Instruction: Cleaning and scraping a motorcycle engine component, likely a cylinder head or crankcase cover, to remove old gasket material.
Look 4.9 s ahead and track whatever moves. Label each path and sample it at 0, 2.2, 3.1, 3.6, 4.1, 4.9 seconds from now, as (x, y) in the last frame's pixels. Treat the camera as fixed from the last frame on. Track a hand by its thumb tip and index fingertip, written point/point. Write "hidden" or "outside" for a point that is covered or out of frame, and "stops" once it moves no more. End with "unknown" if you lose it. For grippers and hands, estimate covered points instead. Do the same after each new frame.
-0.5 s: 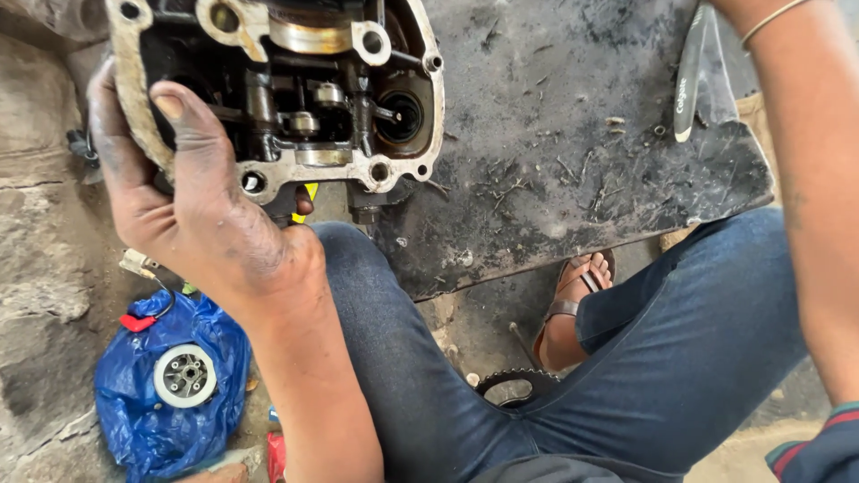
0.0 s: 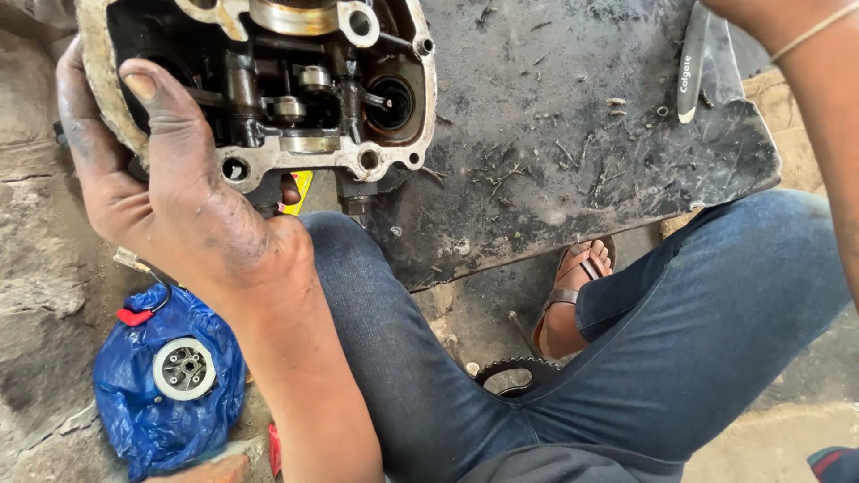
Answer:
metal cylinder head cover: (262, 74) (271, 95) (267, 80) (208, 76) (223, 65) (245, 89)
flat metal scraper blade: hidden hidden hidden hidden (504, 33) (488, 221)
left hand: (146, 77)/(108, 46) (190, 75)/(124, 52) (157, 67)/(118, 37) (79, 121)/(45, 88) (89, 115)/(57, 83) (114, 103)/(51, 78)

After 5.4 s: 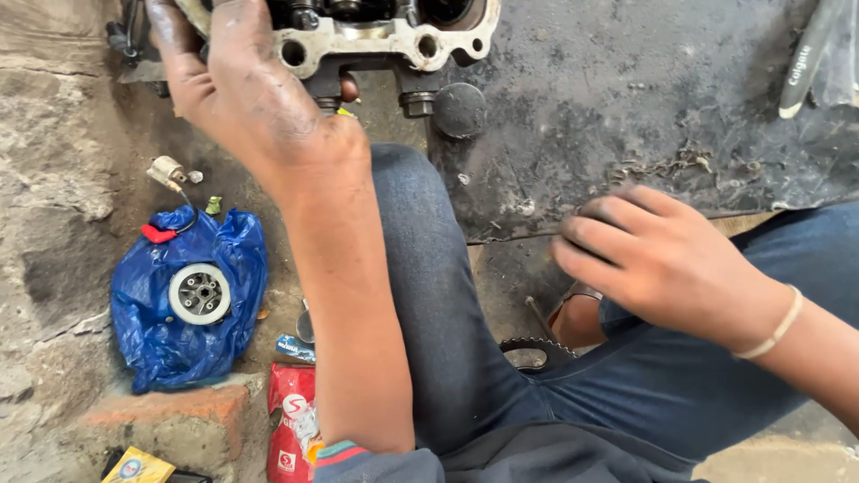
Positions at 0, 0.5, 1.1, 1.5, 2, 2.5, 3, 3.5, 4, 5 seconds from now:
metal cylinder head cover: (356, 24) (359, 46) (369, 63) (368, 57) (366, 65) (360, 85) (359, 59) (359, 0) outside outside
flat metal scraper blade: (559, 211) (585, 245) (569, 240) (555, 247) (546, 252) (540, 254) (601, 237) (716, 203) outside outside
left hand: outside outside (226, 12)/(235, 37) (225, 8)/(236, 29) (228, 18)/(227, 19) (243, 22)/(231, 23) (285, 125)/(281, 119) (253, 32)/(249, 13) outside (141, 2)/outside
right hand: (591, 255)/(560, 234) (583, 278)/(559, 262) (581, 262)/(549, 247) (624, 144)/(595, 142) (593, 205)/(579, 189) (575, 265)/(582, 257) (533, 244)/(538, 218) (534, 270)/(530, 261) outside outside

